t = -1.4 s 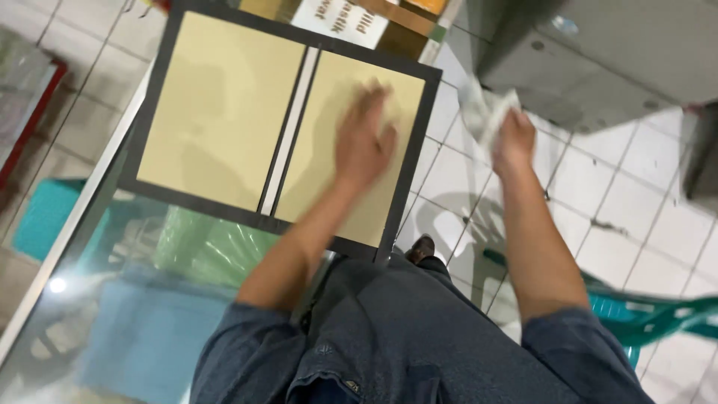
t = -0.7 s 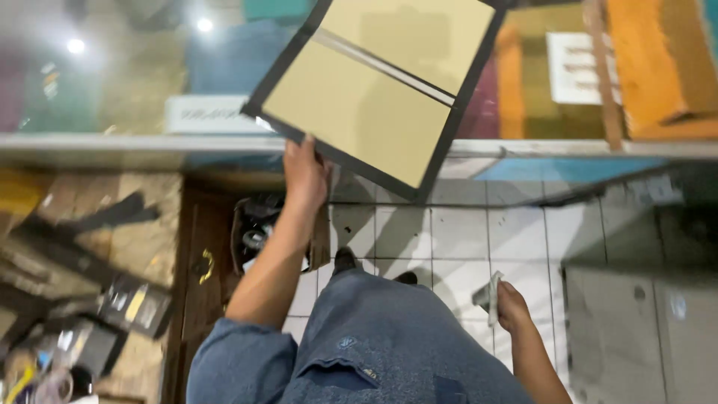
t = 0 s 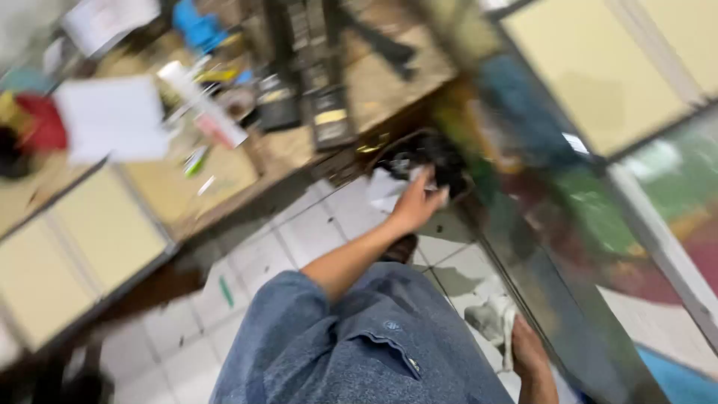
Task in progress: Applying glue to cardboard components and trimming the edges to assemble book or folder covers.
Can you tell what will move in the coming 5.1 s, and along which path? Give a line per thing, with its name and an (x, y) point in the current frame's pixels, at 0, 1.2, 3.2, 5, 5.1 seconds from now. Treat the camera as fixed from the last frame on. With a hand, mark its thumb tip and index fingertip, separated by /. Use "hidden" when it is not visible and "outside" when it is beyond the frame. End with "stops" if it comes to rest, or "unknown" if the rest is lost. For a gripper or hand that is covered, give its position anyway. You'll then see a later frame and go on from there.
yellow book cover with black border: (74, 258) (74, 258) (74, 258) outside outside
white wiping cloth: (494, 325) (702, 174) (414, 198) outside outside
left hand: (440, 193)/(429, 169) outside (168, 308)/(183, 312) outside outside
right hand: (509, 318)/(500, 318) outside/(705, 185) (419, 218)/(416, 218) outside outside

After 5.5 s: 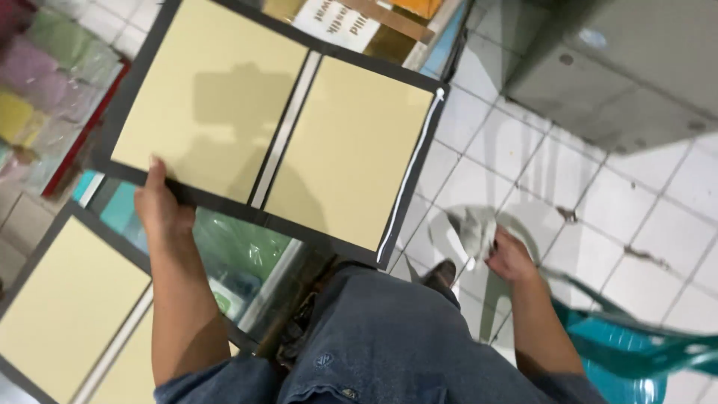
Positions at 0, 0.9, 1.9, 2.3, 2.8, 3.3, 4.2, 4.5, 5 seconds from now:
yellow book cover with black border: (286, 129) (294, 113) stops
white wiping cloth: (476, 236) (445, 121) (421, 169) (397, 247) (429, 109) (443, 83) (414, 136) (400, 208) (405, 198)
left hand: (150, 160)/(163, 158) (408, 114)/(414, 83) (404, 106)/(409, 78) (402, 103)/(409, 76) (392, 109)/(411, 73) (396, 109)/(411, 90) (394, 102)/(407, 91) (392, 98)/(407, 90) (395, 107)/(409, 94)
right hand: (492, 228)/(480, 221) (436, 116)/(430, 111) (424, 160)/(416, 165) (398, 244)/(392, 249) (433, 105)/(423, 108) (447, 72)/(437, 77) (421, 126)/(413, 138) (403, 206)/(400, 220) (410, 195)/(407, 205)

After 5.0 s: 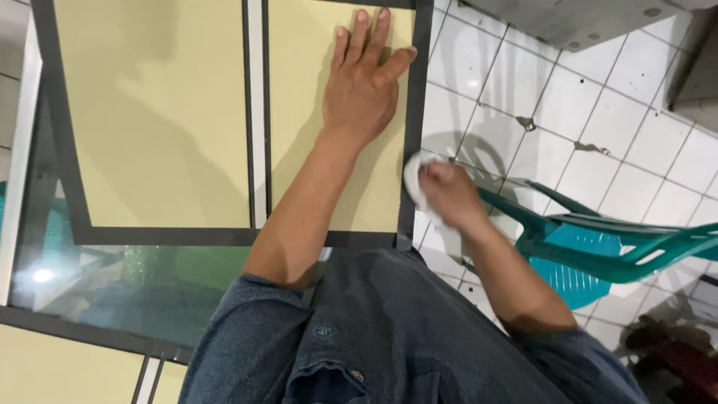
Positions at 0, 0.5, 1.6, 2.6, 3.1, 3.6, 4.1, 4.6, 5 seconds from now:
yellow book cover with black border: (257, 107) (257, 109) (259, 110) (261, 119) (264, 120) (262, 116) (259, 120) (265, 119) (262, 136)
white wiping cloth: (417, 182) (428, 28) (415, 249) (415, 183) (425, 104) (428, 62) (408, 181) (398, 265) (413, 190)
left hand: (392, 75)/(411, 55) (390, 69)/(400, 61) (387, 64)/(399, 58) (394, 74)/(393, 63) (393, 77)/(394, 62) (394, 75)/(393, 59) (390, 75)/(392, 54) (389, 69)/(394, 57) (395, 109)/(396, 98)
right hand: (423, 178)/(421, 189) (437, 19)/(424, 28) (415, 239)/(420, 256) (420, 166)/(417, 177) (428, 94)/(420, 106) (429, 48)/(422, 56) (412, 169)/(415, 184) (404, 254)/(403, 270) (411, 172)/(411, 190)

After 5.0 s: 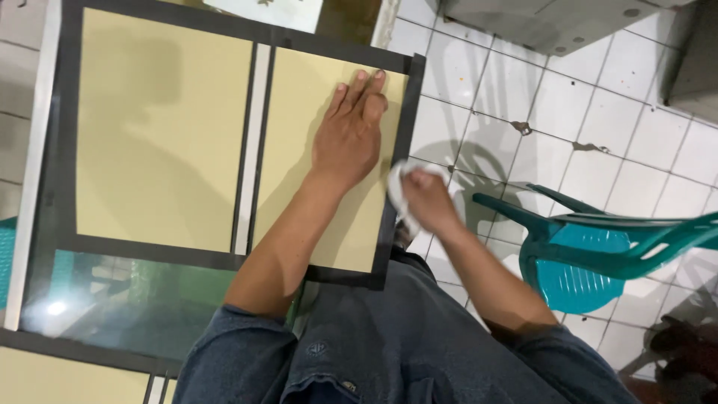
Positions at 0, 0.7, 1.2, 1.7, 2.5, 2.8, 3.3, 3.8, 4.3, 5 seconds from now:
yellow book cover with black border: (123, 384) (123, 384) (123, 384) (123, 384) (123, 384) (123, 384) outside outside outside hidden
yellow book cover with black border: (252, 148) (250, 162) (233, 198) (240, 227) (232, 188) (225, 181) (238, 184) stops
white wiping cloth: (402, 191) (394, 165) (459, 167) outside outside stops
left hand: (379, 115)/(379, 105) (356, 93)/(351, 62) (347, 127)/(348, 99) (422, 266)/(413, 253) (357, 293)/(367, 285) (350, 390)/(350, 376) outside outside outside outside
right hand: (402, 176)/(404, 194) (397, 157)/(397, 171) (466, 173)/(471, 179) (357, 51)/(341, 40) (391, 201)/(391, 203) (408, 203)/(395, 201) outside outside outside outside

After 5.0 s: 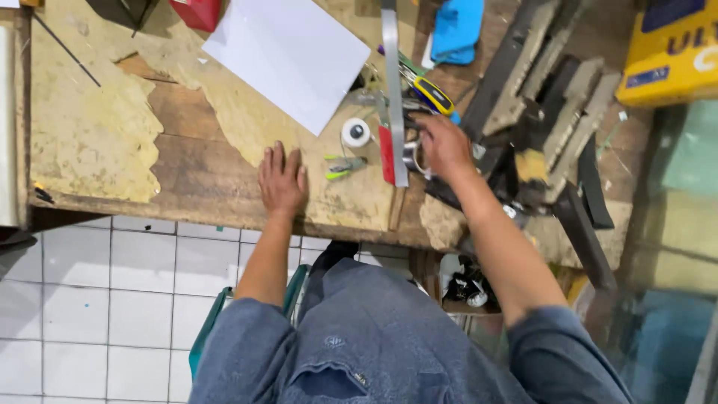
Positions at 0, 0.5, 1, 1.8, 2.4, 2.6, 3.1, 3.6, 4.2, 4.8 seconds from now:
black-handled scissors: (404, 107) (400, 93) (459, 62) outside outside outside outside outside outside outside
left hand: (306, 167)/(299, 150) (301, 164)/(294, 145) (302, 166)/(299, 149) outside outside outside outside outside outside outside
right hand: (421, 140)/(419, 130) (422, 97)/(425, 92) (496, 92)/(500, 93) outside outside outside outside outside outside outside

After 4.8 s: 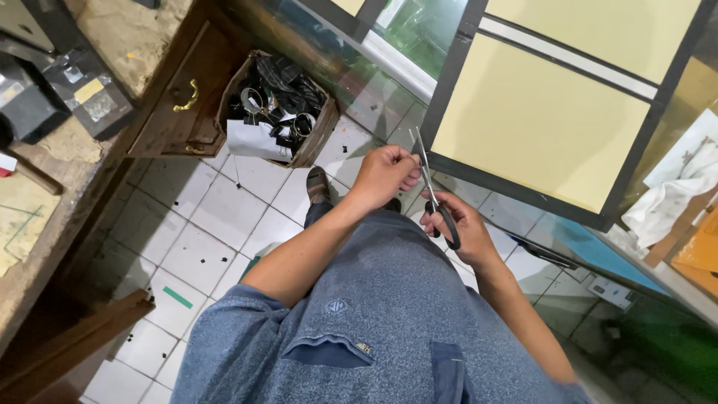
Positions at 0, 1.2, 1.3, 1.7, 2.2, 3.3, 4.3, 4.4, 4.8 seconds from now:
yellow book cover with black border: (568, 58) (532, 49) (528, 48) (518, 48) (521, 53) (519, 46) (518, 49) stops
black-handled scissors: (433, 195) (537, 284) (522, 282) (497, 289) (479, 285) (513, 242) (516, 237) stops
left hand: (413, 163)/(416, 168) (539, 199)/(581, 205) (523, 211)/(586, 211) (540, 218)/(542, 221) (536, 223)/(537, 230) (525, 215)/(563, 218) (526, 209)/(570, 218) stops
right hand: (432, 214)/(427, 194) (514, 288)/(531, 272) (501, 287)/(519, 273) (485, 287)/(494, 279) (467, 284)/(475, 276) (500, 247)/(508, 235) (500, 234)/(515, 226) stops

